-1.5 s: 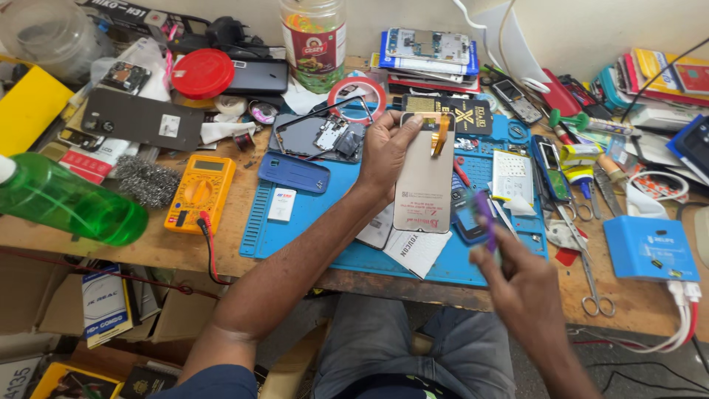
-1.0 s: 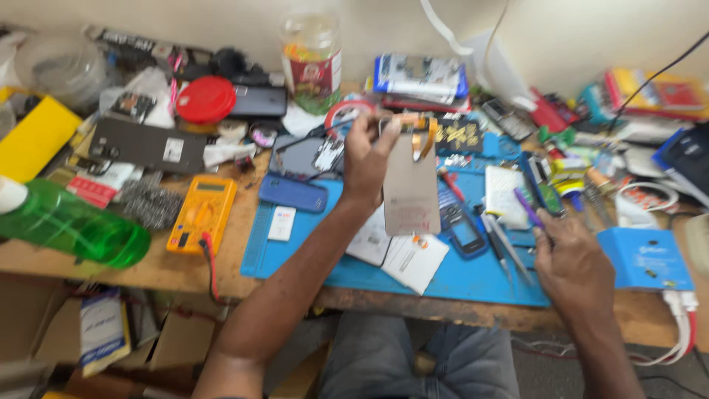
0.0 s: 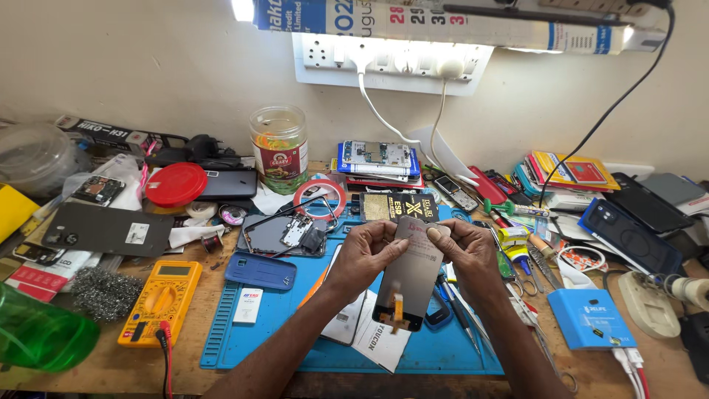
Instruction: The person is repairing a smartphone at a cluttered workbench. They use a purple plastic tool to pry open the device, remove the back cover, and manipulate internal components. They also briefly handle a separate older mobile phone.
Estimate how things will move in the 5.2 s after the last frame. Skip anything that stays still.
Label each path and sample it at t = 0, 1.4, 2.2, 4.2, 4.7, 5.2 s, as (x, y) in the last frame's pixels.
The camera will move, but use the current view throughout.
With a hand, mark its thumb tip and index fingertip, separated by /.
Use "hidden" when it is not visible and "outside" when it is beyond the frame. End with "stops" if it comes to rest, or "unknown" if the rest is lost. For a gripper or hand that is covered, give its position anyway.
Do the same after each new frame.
phone display panel with orange flex cable: (409, 273) (396, 256) (404, 253) hidden hidden hidden
left hand: (406, 245)/(408, 242) (383, 236)/(381, 238) (391, 242)/(381, 242) unknown
right hand: (433, 234)/(427, 234) (404, 240)/(391, 248) (394, 281)/(394, 228) unknown

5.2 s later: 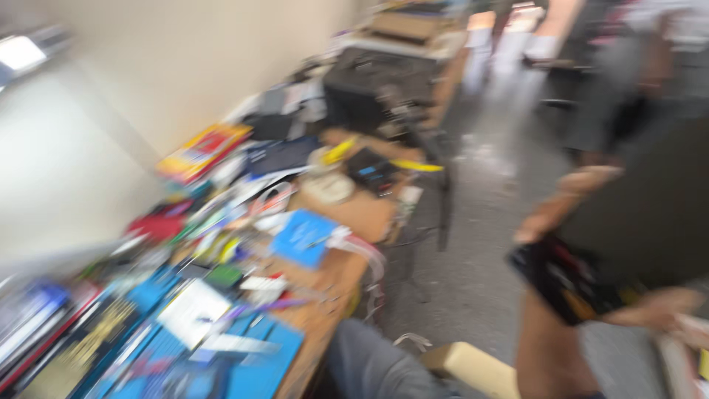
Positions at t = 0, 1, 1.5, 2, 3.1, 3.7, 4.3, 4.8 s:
phone display panel with orange flex cable: (631, 227) (211, 275) (227, 279) stops
left hand: (93, 384)/(29, 385) outside outside outside outside outside outside outside
right hand: (633, 295)/(578, 190) (235, 294)/(215, 256) outside outside outside outside outside outside

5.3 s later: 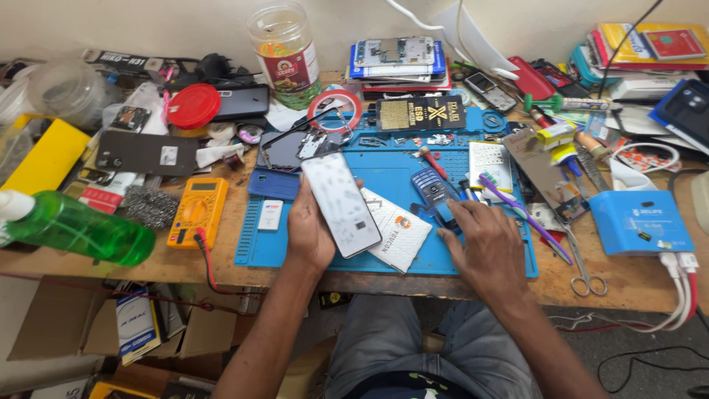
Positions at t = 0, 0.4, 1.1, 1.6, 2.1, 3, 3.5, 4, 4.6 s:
purple toothbrush: (525, 217) (525, 217) (525, 217) (514, 205) (531, 188) (417, 244) (417, 232) (417, 228) (419, 245)
opened smartphone body: (341, 204) (357, 208) (362, 213) (349, 225) (377, 225) (367, 239) stops
left hand: (300, 174)/(337, 160) (311, 181)/(342, 153) (319, 183)/(364, 167) (358, 178)/(369, 184) (392, 251)/(391, 198) (378, 264)/(390, 227) stops
right hand: (443, 234)/(454, 201) (416, 252)/(422, 225) (410, 256)/(416, 231) (523, 222)/(528, 207) (536, 219)/(527, 180) (451, 278)/(411, 229) (460, 270)/(423, 223) (458, 271)/(421, 226) (453, 280)/(413, 234)

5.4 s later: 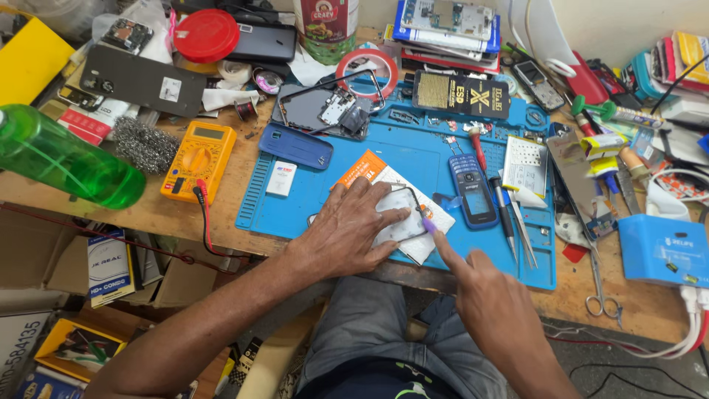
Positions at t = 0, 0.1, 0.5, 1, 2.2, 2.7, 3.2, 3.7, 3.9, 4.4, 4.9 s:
purple toothbrush: (432, 229) (432, 228) (418, 197) (414, 197) (430, 218) (495, 200) (531, 218) stops
opened smartphone body: (382, 219) (382, 219) (385, 217) (385, 216) (385, 219) (385, 212) (399, 195) (407, 205) (405, 204) (399, 195) (393, 191)
left hand: (392, 247)/(405, 212) (392, 247)/(404, 213) (393, 246)/(406, 213) (394, 245)/(407, 213) (395, 247)/(395, 218) (397, 231)/(399, 202) (356, 163)/(424, 137) (363, 206)/(413, 155) (367, 205)/(406, 156) (366, 197)/(396, 149) (361, 194)/(390, 145)
right hand: (467, 276)/(434, 222) (464, 272)/(431, 216) (454, 247)/(426, 200) (452, 227)/(418, 186) (470, 258)/(441, 212) (518, 250)/(496, 208) (453, 260)/(472, 222) (430, 262)/(447, 231) (422, 255)/(436, 234) (431, 241)/(435, 229) (420, 246)/(432, 223)

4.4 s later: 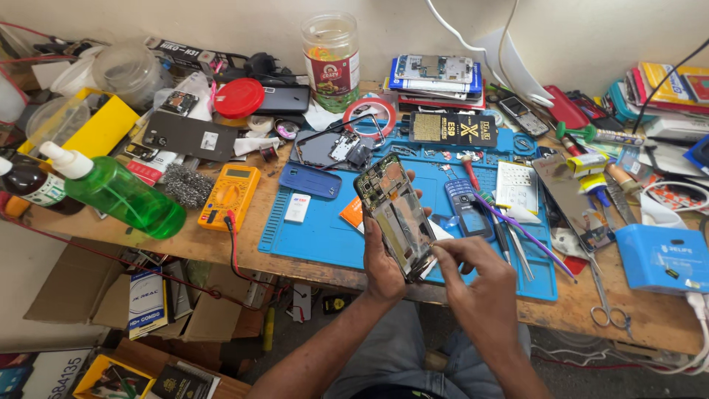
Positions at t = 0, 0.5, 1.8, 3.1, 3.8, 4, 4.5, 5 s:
left hand: (367, 218)/(393, 178) (363, 216)/(388, 175) (362, 205)/(384, 169) (400, 257)/(407, 233) (392, 264)/(403, 255) (398, 263)/(408, 250) (383, 243)/(387, 220) (384, 241)/(384, 215)
right hand: (430, 257)/(433, 246) (419, 262)/(428, 240) (423, 251)/(422, 232) (458, 263)/(442, 244) (562, 198)/(576, 181) (561, 232)/(596, 201) (552, 193)/(567, 181) (517, 193)/(536, 172)

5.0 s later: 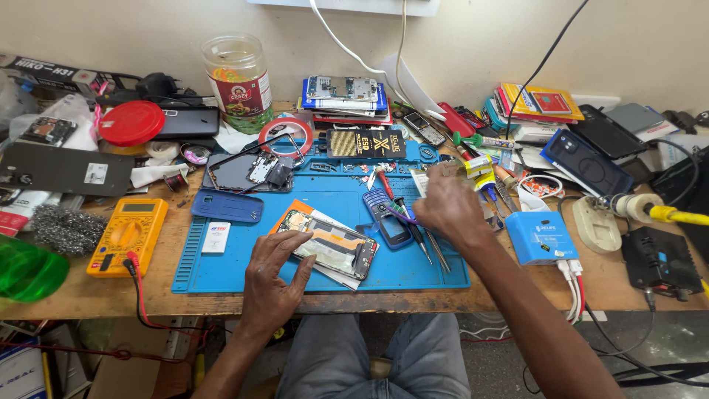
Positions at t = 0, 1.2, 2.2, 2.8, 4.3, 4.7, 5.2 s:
white phone battery with yellow edges: (424, 181) (403, 151) (366, 191) (369, 203) (332, 246) stops
left hand: (313, 259)/(309, 233) (390, 152)/(393, 142) (352, 268)/(340, 260) (363, 270)/(353, 261) (305, 263)/(289, 226) (322, 274)/(316, 244) (325, 276)/(317, 244)
right hand: (427, 197)/(439, 177) (450, 186)/(450, 168) (392, 202)/(389, 189) (392, 212)/(390, 197) (354, 250)/(353, 232) (334, 231)/(318, 223) (344, 240)/(317, 227)

